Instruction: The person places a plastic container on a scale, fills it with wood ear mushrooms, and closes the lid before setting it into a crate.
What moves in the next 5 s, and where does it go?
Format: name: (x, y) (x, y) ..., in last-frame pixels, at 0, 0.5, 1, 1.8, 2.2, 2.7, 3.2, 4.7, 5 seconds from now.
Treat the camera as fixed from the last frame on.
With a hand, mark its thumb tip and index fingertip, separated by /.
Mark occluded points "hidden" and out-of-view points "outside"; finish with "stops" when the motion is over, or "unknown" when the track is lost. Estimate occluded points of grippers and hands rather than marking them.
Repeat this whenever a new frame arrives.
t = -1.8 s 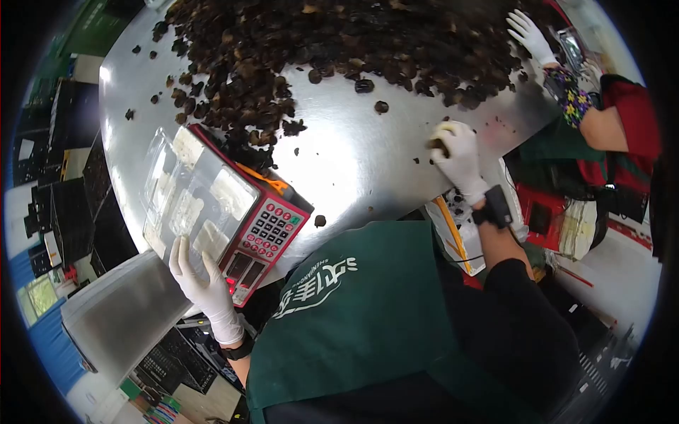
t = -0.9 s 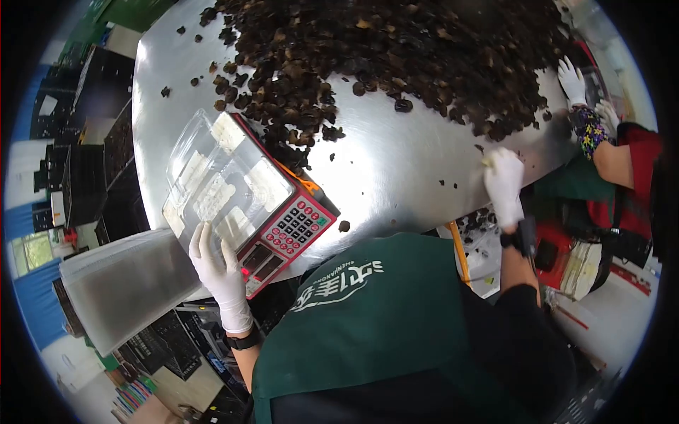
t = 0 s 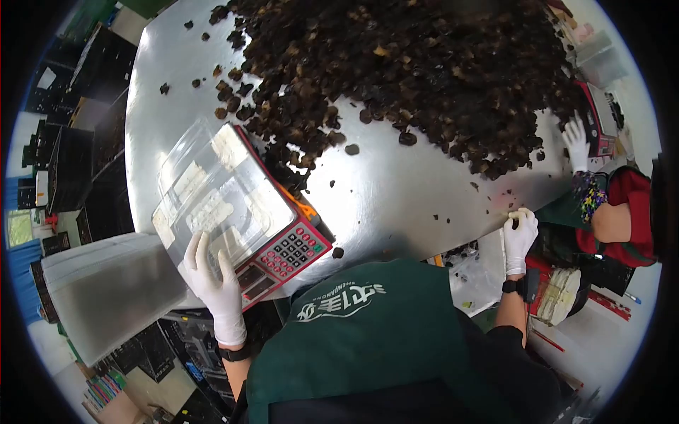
left hand: (219, 254)/(205, 234) (212, 270)/(197, 251) (205, 264)/(189, 245) (197, 264)/(182, 243) (200, 252)/(186, 231) (209, 259)/(195, 237) (214, 274)/(198, 252) (246, 253)/(238, 230) (242, 268)/(231, 246)
right hand: (511, 218)/(513, 216) (288, 170)/(262, 133) (350, 128)/(337, 101) (274, 78)/(264, 65) (343, 121)/(331, 82) (393, 142)/(393, 111) (301, 85)/(292, 75) (422, 140)/(421, 110) (438, 138)/(434, 128)

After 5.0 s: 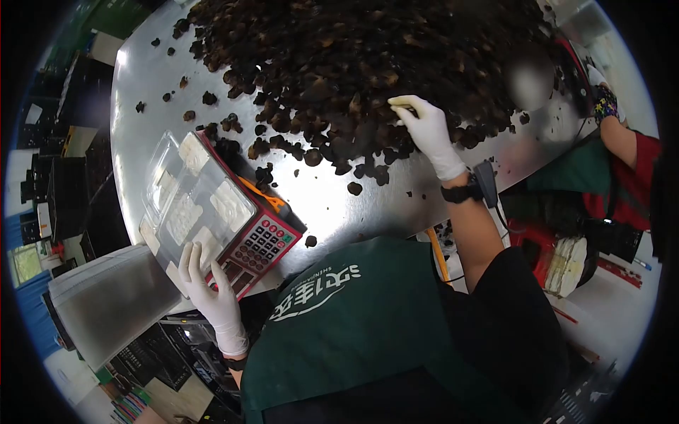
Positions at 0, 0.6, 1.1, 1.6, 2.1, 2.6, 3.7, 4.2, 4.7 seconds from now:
handful of wood ear mushrooms: hidden (347, 122) (307, 115) (224, 172) (188, 211) (205, 211) stops
left hand: (210, 264)/(197, 244) (209, 263)/(195, 241) (206, 252)/(193, 236) (207, 225)/(190, 213) (207, 239)/(207, 246) (203, 246)/(196, 239) (207, 245)/(202, 233) stops
right hand: (397, 111)/(392, 101) (334, 126)/(332, 114) (293, 79)/(267, 101) (193, 150)/(178, 179) (166, 202)/(167, 213) (224, 190)/(220, 180) (389, 131)/(376, 127) (474, 160)/(463, 158) (407, 150)/(411, 108)

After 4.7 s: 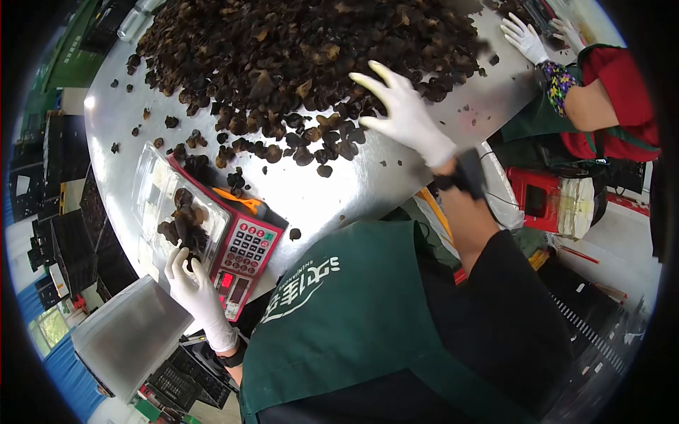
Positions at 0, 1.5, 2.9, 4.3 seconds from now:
handful of wood ear mushrooms: hidden (265, 120) (184, 217) (184, 217)
left hand: (192, 262)/(185, 251) (201, 267)/(188, 256) (217, 276)/(213, 277) (187, 271)/(163, 256)
right hand: (365, 119)/(356, 75) (226, 97)/(209, 111) (205, 248)/(182, 232) (307, 116)/(296, 90)

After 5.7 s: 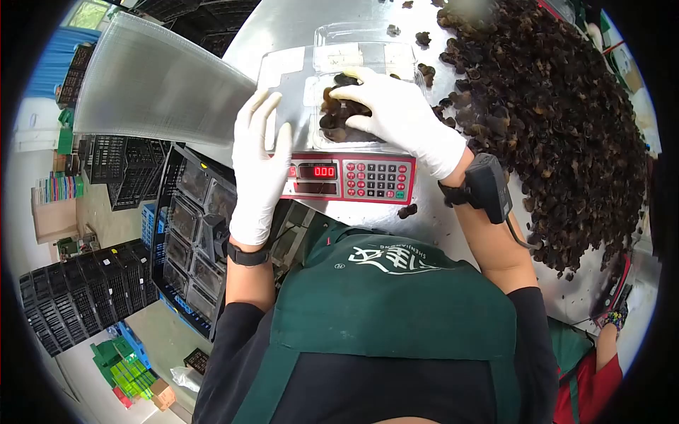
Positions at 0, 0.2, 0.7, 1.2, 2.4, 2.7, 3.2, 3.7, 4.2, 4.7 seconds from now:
clear plastic clamshell container: (359, 90) (359, 90) (359, 90) (359, 90) (359, 90) (376, 101) (373, 100) (263, 177) (182, 178) (182, 178)
small clump of wood ear mushrooms: hidden hidden (497, 157) (475, 186) (453, 209) (461, 183) (445, 168) (394, 221) (412, 217) (464, 243)
left hand: (286, 126)/(280, 97) (308, 129)/(306, 96) (306, 111)/(299, 71) (366, 115)/(369, 78) (329, 51)/(312, 28) (298, 94)/(307, 64) (326, 132)/(313, 95) (224, 213)/(223, 182) (201, 201)/(201, 192) (92, 79)/(93, 74)
right hand: (350, 116)/(337, 89) (361, 92)/(355, 73) (500, 121)/(486, 114) (486, 146)/(465, 145) (435, 180)/(424, 186) (457, 145)/(435, 149) (428, 130)/(423, 151) (367, 187)/(362, 206) (391, 189)/(382, 202) (457, 212)/(443, 219)

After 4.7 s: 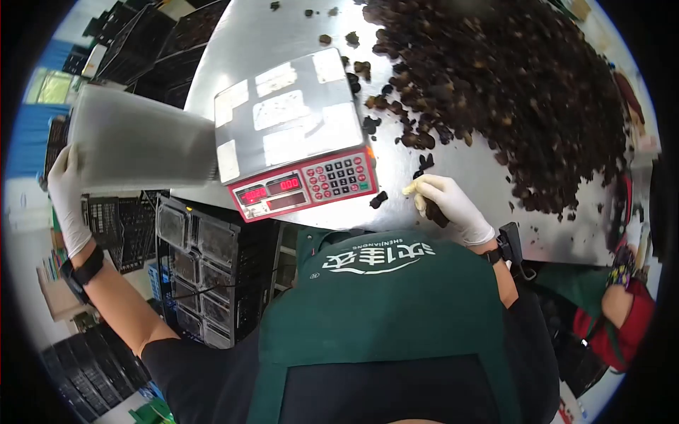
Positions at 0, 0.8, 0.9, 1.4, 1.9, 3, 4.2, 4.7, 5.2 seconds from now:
clear plastic clamshell container: hidden (283, 99) (284, 101) (287, 101) (297, 107) (302, 103) stops
handful of wood ear mushrooms: hidden hidden hidden (446, 78) (380, 66) (305, 128) (305, 128) (305, 128) hidden
handful of wood ear mushrooms: hidden hidden hidden hidden hidden hidden (310, 92) (326, 83) (291, 122)
left hand: (74, 148)/(74, 144) (292, 150)/(297, 140) (300, 152)/(303, 140) (311, 157)/(306, 131) (288, 145)/(269, 108) (291, 145)/(267, 103) (288, 104)/(281, 70) (311, 113)/(298, 101) (285, 125)/(265, 94)
right hand: (418, 185)/(407, 195) (429, 92)/(428, 57) (422, 89)/(416, 57) (444, 63)/(436, 60) (366, 36)/(350, 37) (426, 105)/(424, 76) (291, 87)/(284, 85) (304, 57)/(285, 64) (290, 124)/(278, 94)

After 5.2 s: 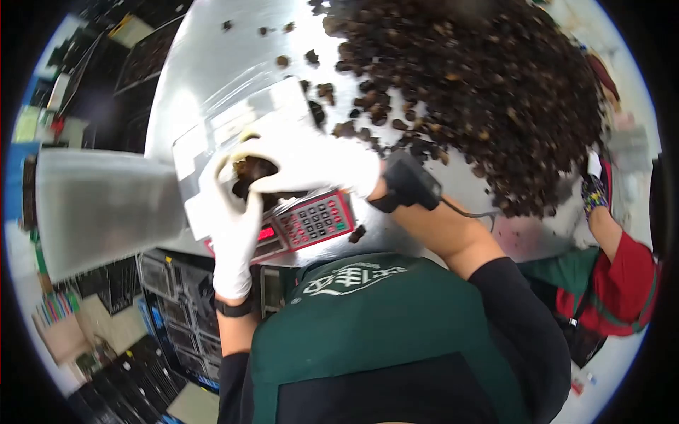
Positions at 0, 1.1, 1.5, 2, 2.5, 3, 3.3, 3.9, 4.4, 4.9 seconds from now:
handful of wood ear mushrooms: (258, 172) (285, 158) stops
small clump of wood ear mushrooms: hidden hidden hidden hidden (388, 108) (308, 122) (281, 137) (393, 150) (382, 155) (397, 162)
left hand: (253, 184)/(225, 153) (277, 174)/(255, 123) (294, 168)/(282, 119) (199, 164)/(167, 135) (202, 175)/(174, 144) (213, 188)/(183, 157) (206, 199)/(179, 169) (249, 171)/(239, 161) (242, 167)/(240, 163) (168, 163)/(163, 151)
right hand: (257, 185)/(239, 151) (385, 179)/(378, 168) (399, 131)/(396, 110) (382, 102)/(383, 97) (384, 109)/(383, 102) (310, 119)/(296, 111) (274, 147)/(268, 132) (396, 146)/(385, 139) (381, 153)/(372, 144) (404, 154)/(385, 148)

